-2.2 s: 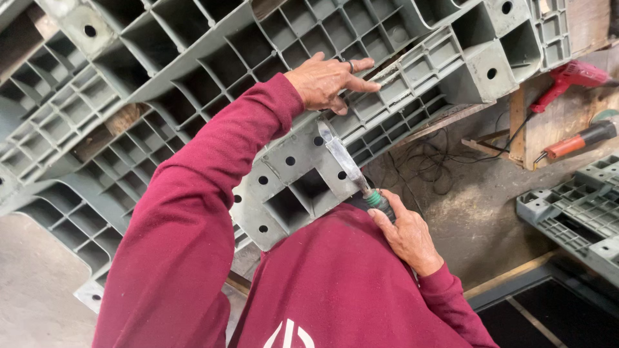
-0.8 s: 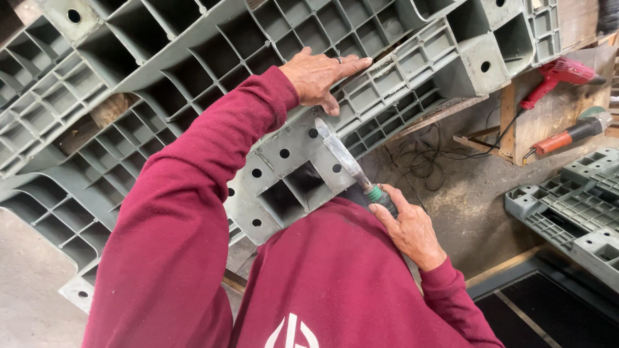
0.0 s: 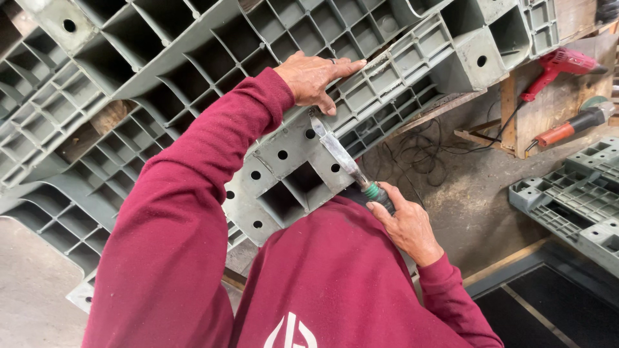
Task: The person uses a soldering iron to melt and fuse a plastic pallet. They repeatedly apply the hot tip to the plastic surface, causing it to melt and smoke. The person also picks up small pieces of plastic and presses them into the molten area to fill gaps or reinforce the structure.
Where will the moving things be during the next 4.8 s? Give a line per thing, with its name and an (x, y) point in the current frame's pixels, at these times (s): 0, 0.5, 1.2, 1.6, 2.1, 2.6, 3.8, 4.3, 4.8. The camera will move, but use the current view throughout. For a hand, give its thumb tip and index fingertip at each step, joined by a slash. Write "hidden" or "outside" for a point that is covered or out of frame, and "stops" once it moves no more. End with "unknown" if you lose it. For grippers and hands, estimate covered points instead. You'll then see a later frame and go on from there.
left hand: (327, 115)/(360, 59) (326, 110)/(360, 55) (328, 116)/(336, 74) (327, 115)/(329, 85) (335, 109)/(318, 86) (329, 105)/(321, 81) (327, 107)/(319, 91) stops
right hand: (372, 206)/(380, 183) (372, 212)/(382, 191) (382, 205)/(387, 183) (381, 203)/(385, 181) (378, 202)/(384, 181) (377, 212)/(386, 193) (380, 201)/(386, 179) stops

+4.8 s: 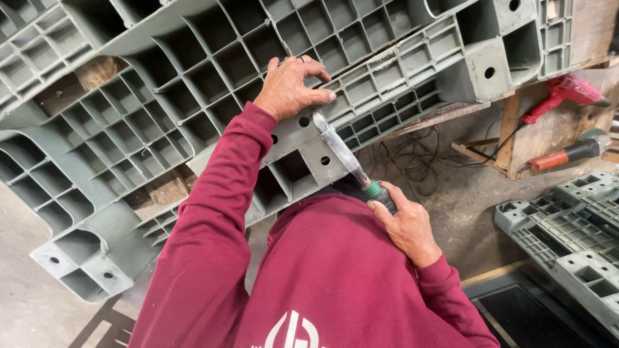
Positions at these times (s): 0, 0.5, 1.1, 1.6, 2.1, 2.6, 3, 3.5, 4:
soldering iron with green handle: (358, 172) (356, 181) (348, 183) (348, 181) (348, 180) (347, 181) (351, 188) (349, 187) (352, 183)
right hand: (372, 204)/(380, 184) (366, 214)/(377, 194) (354, 215)/(368, 196) (354, 215)/(367, 195) (354, 214)/(366, 195) (352, 215)/(365, 198) (357, 222)/(370, 204) (353, 219)/(369, 199) (361, 216)/(371, 197)

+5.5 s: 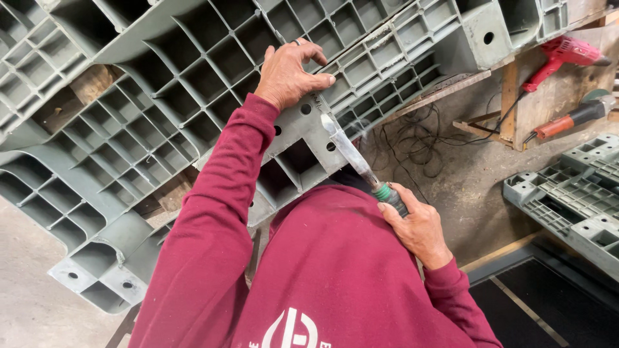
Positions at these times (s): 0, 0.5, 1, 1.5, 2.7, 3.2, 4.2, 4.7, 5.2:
soldering iron with green handle: (368, 175) (369, 173) (377, 167) (380, 164) (378, 174) (376, 174) (368, 183) (368, 180) (373, 175)
left hand: (332, 85)/(321, 69) (333, 87)/(322, 72) (332, 90)/(322, 73) (332, 91)/(322, 71) (331, 90)/(321, 76) (302, 64)/(305, 65) (313, 71)/(315, 70) (312, 73)/(315, 70) (301, 75)/(307, 75)
right hand: (381, 206)/(391, 184) (383, 204)/(391, 180) (394, 196)/(399, 171) (400, 191)/(403, 166) (396, 203)/(402, 180) (396, 203)/(402, 182) (377, 212)/(388, 194) (377, 210)/(386, 193) (387, 205)/(393, 185)

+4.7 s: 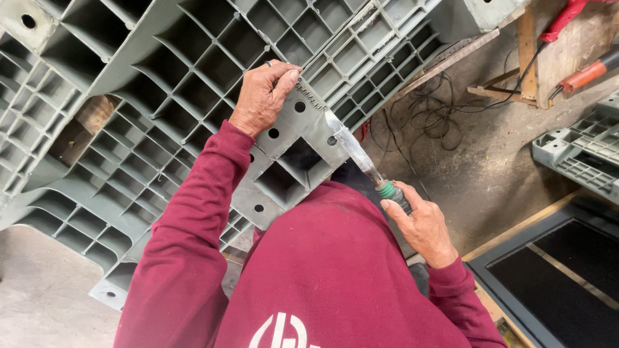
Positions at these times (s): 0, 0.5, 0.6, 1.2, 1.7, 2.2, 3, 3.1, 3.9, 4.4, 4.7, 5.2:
soldering iron with green handle: (372, 173) (376, 168) (376, 167) (377, 167) (384, 172) (380, 172) (391, 166) (395, 164) (401, 158) (403, 156) (404, 160) (427, 142)
left hand: (296, 73)/(300, 69) (286, 77)/(294, 75) (282, 77)/(290, 78) (276, 84)/(292, 76) (281, 81)/(292, 76) (282, 78)/(292, 75) outside outside (272, 106)/(272, 119) (275, 98)/(275, 114) (275, 96)/(275, 110) (286, 99)/(281, 102)
right hand: (385, 202)/(393, 184) (394, 197)/(399, 174) (396, 196)/(400, 174) (395, 196)/(400, 172) (403, 203)/(409, 182) (396, 202)/(401, 180) (414, 191)/(416, 167) (419, 189)/(420, 165) (429, 178)/(424, 155) (430, 176)/(425, 154) (429, 184)/(422, 182) (420, 191)/(421, 173)

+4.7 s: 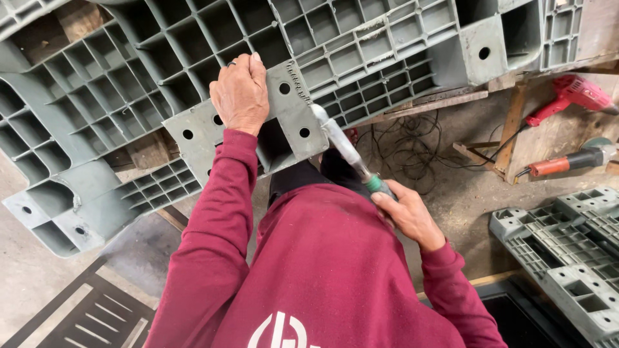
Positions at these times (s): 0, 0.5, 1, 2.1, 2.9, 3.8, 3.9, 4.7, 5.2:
soldering iron with green handle: (360, 167) (383, 153) (339, 167) (309, 151) (299, 141) (303, 140) (302, 137) (310, 131) (308, 132)
left hand: (257, 57)/(254, 72) (265, 62)/(262, 66) (261, 63)/(261, 59) (252, 61)/(257, 46) stops
right hand: (375, 196)/(370, 194) (362, 197)/(369, 181) (338, 209)/(354, 178) (306, 197)/(332, 163) (297, 187)/(322, 150) (301, 187)/(326, 156) (300, 185)/(326, 153) (310, 175)/(332, 143) (305, 178)/(330, 146)

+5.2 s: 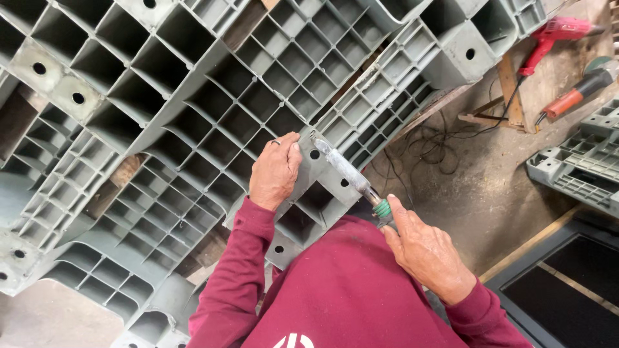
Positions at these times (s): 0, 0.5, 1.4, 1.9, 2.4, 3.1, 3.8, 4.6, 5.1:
soldering iron with green handle: (368, 192) (371, 185) (391, 153) (380, 160) (382, 158) (385, 157) (389, 149) (397, 157) (390, 170)
left hand: (296, 147)/(297, 138) (295, 152)/(294, 144) (279, 147)/(277, 152) (278, 142)/(275, 146) stops
right hand: (384, 232)/(393, 196) (394, 220)/(396, 187) (430, 168)/(414, 136) (412, 183)/(401, 150) (416, 178)/(403, 145) (423, 174)/(407, 142) (424, 165)/(409, 137) (432, 174)/(413, 146) (424, 195)/(409, 158)

